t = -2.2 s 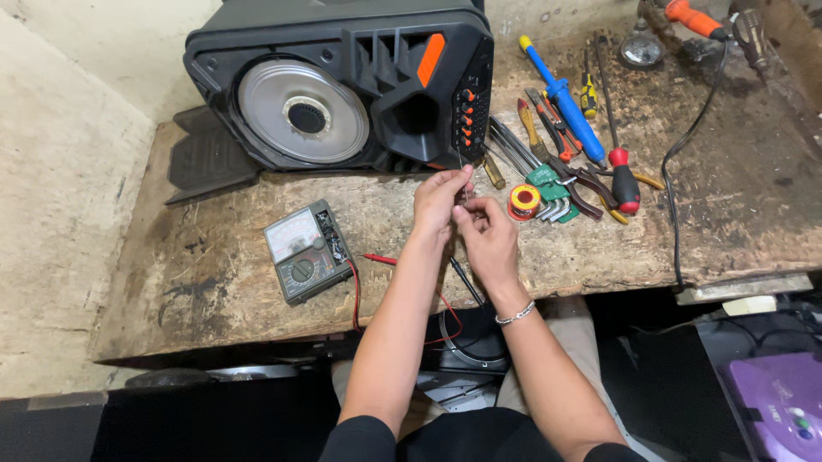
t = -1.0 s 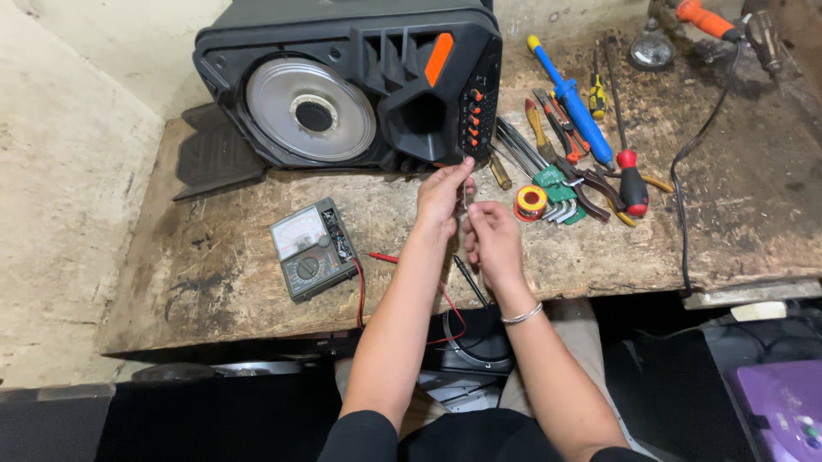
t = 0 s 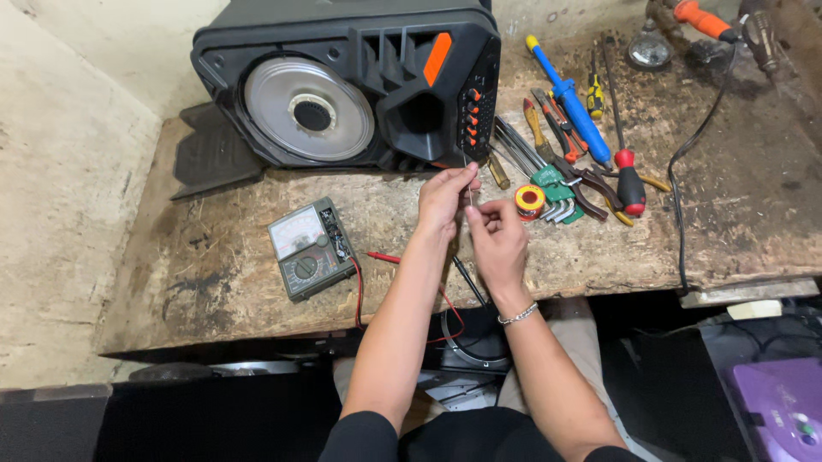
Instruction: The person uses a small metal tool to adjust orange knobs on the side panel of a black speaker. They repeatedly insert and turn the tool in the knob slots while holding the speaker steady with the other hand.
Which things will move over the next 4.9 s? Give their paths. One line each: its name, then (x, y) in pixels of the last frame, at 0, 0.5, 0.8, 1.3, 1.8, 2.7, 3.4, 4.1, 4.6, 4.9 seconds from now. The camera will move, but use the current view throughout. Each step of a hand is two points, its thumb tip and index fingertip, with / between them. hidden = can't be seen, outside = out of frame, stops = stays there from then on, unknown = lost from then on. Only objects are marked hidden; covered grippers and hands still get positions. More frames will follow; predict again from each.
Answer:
right hand: (471, 209)/(481, 209) (481, 195)/(466, 207) (465, 207)/(474, 208) (476, 196)/(467, 202) (465, 209)/(471, 210) (480, 203)/(467, 207) (472, 196)/(465, 206) (465, 202)/(477, 210) (467, 195)/(467, 205) (457, 201)/(468, 209)

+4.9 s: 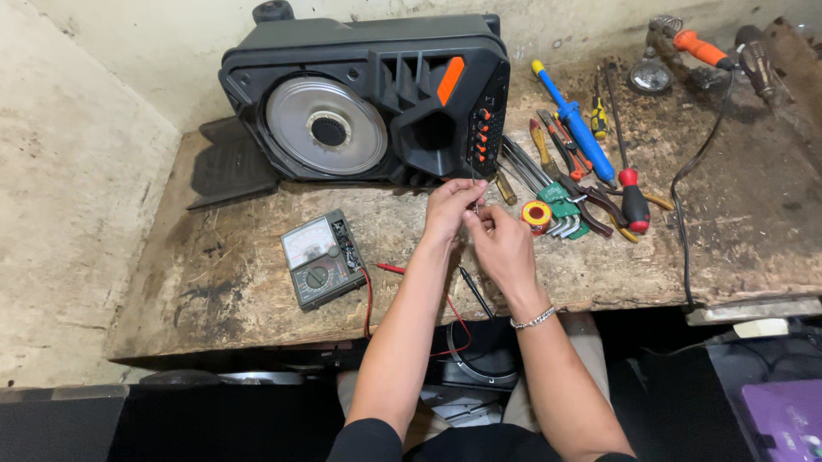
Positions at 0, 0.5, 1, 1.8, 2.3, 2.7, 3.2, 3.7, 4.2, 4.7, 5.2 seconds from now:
small thin metal screwdriver: (475, 209) (479, 209) (474, 211) (506, 240) (503, 233) (480, 259) (490, 251) (491, 236) (495, 207) stops
left hand: (484, 182)/(480, 183) (485, 181)/(480, 183) (478, 186)/(477, 184) (224, 255)/(210, 263) (252, 247)/(245, 246) (451, 214)/(456, 209) (463, 206)/(466, 206) (477, 195)/(481, 198) (486, 178)/(491, 177) (484, 176)/(490, 176) (494, 193)/(496, 198)
right hand: (467, 214)/(476, 221) (486, 212)/(474, 213) (482, 212)/(469, 217) (505, 247)/(498, 253) (497, 257)/(494, 260) (498, 286)/(497, 294) (502, 272)/(504, 283) (501, 256)/(498, 268) (498, 226)/(500, 237) (496, 221)/(494, 230) (500, 219)/(483, 223)

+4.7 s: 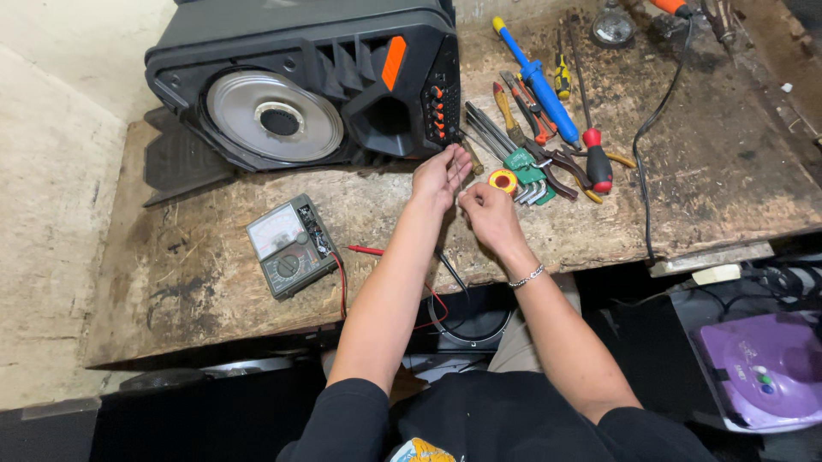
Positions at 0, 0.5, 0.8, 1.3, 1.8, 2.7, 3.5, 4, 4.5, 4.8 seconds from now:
left hand: (452, 147)/(458, 146) (461, 165)/(464, 170) (459, 163)/(457, 168) (463, 160)/(459, 166) (462, 167)/(461, 168) (463, 162)/(458, 165) stops
right hand: (465, 194)/(464, 204) (467, 192)/(451, 198) (452, 205)/(458, 204) (462, 200)/(462, 207) (451, 202)/(455, 205) (451, 198)/(458, 202) (463, 197)/(453, 206) (472, 194)/(454, 200) (464, 192)/(453, 201) (455, 202)/(462, 202)

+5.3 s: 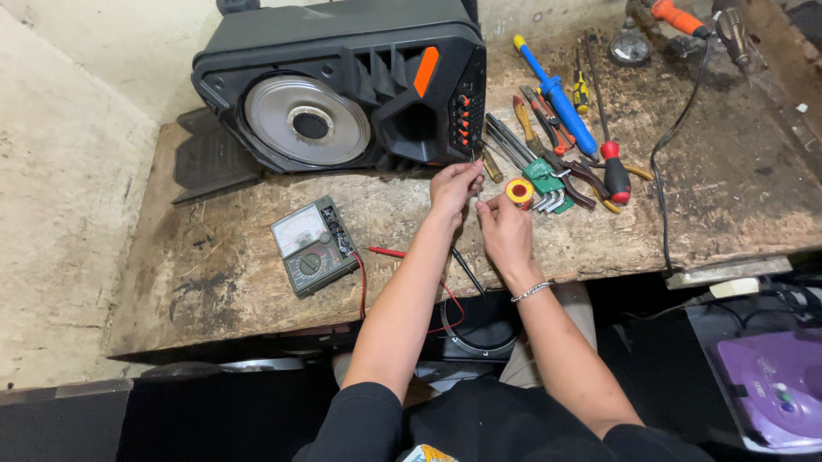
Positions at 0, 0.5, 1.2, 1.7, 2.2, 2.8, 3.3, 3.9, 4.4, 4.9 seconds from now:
small thin metal screwdriver: (479, 190) (476, 188) (480, 185) (478, 184) (479, 190) (475, 194) (478, 189) (484, 198) (518, 198) hidden
hex key set in green holder: (538, 173) (538, 173) (538, 173) (538, 173) (538, 173) (538, 173) (538, 173) (538, 173) (538, 173) (543, 155)
pliers with dark brown handles: (573, 176) (573, 176) (573, 176) (573, 176) (573, 176) (573, 176) (573, 176) (573, 176) (573, 176) (593, 173)
left hand: (482, 163)/(478, 167) (482, 160)/(477, 164) (483, 159)/(479, 163) (484, 159)/(477, 163) (482, 160)/(477, 165) (478, 163)/(475, 166) (481, 166)/(481, 168) (482, 165)/(479, 168) (484, 179)/(482, 183) (466, 196)/(467, 195)
right hand: (482, 203)/(486, 209) (474, 203)/(476, 204) (478, 199)/(480, 206) (483, 194)/(474, 198) (477, 200)/(483, 211) (481, 198)/(471, 209) (477, 196)/(483, 200) (491, 196)/(478, 204) (513, 200)/(507, 201) (533, 157)/(542, 137)

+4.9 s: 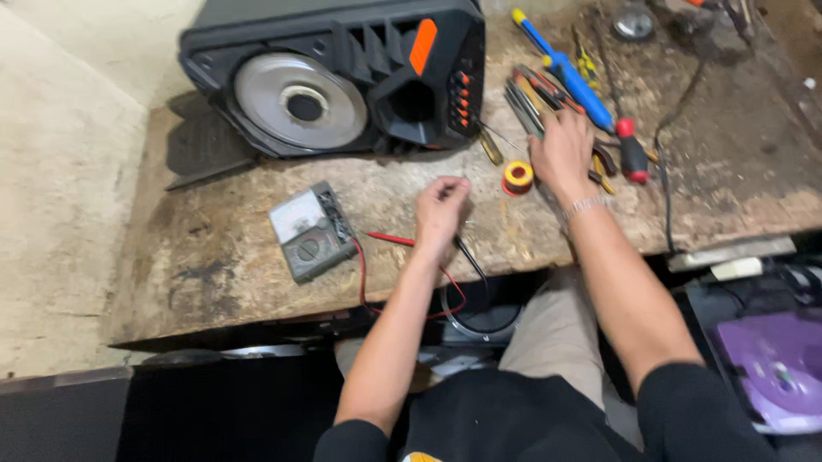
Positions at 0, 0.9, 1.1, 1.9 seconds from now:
black speaker with orange knobs: (338, 76) (338, 76) (338, 76) (363, 74)
grey analog multimeter with leads: (312, 231) (278, 237) stops
left hand: (464, 181)/(465, 181) (336, 249)/(296, 229) (284, 172)/(245, 166) (278, 155)/(255, 149)
right hand: (533, 141)/(541, 120) (539, 148)/(538, 131) (537, 148)/(540, 127) (509, 77)/(509, 68)

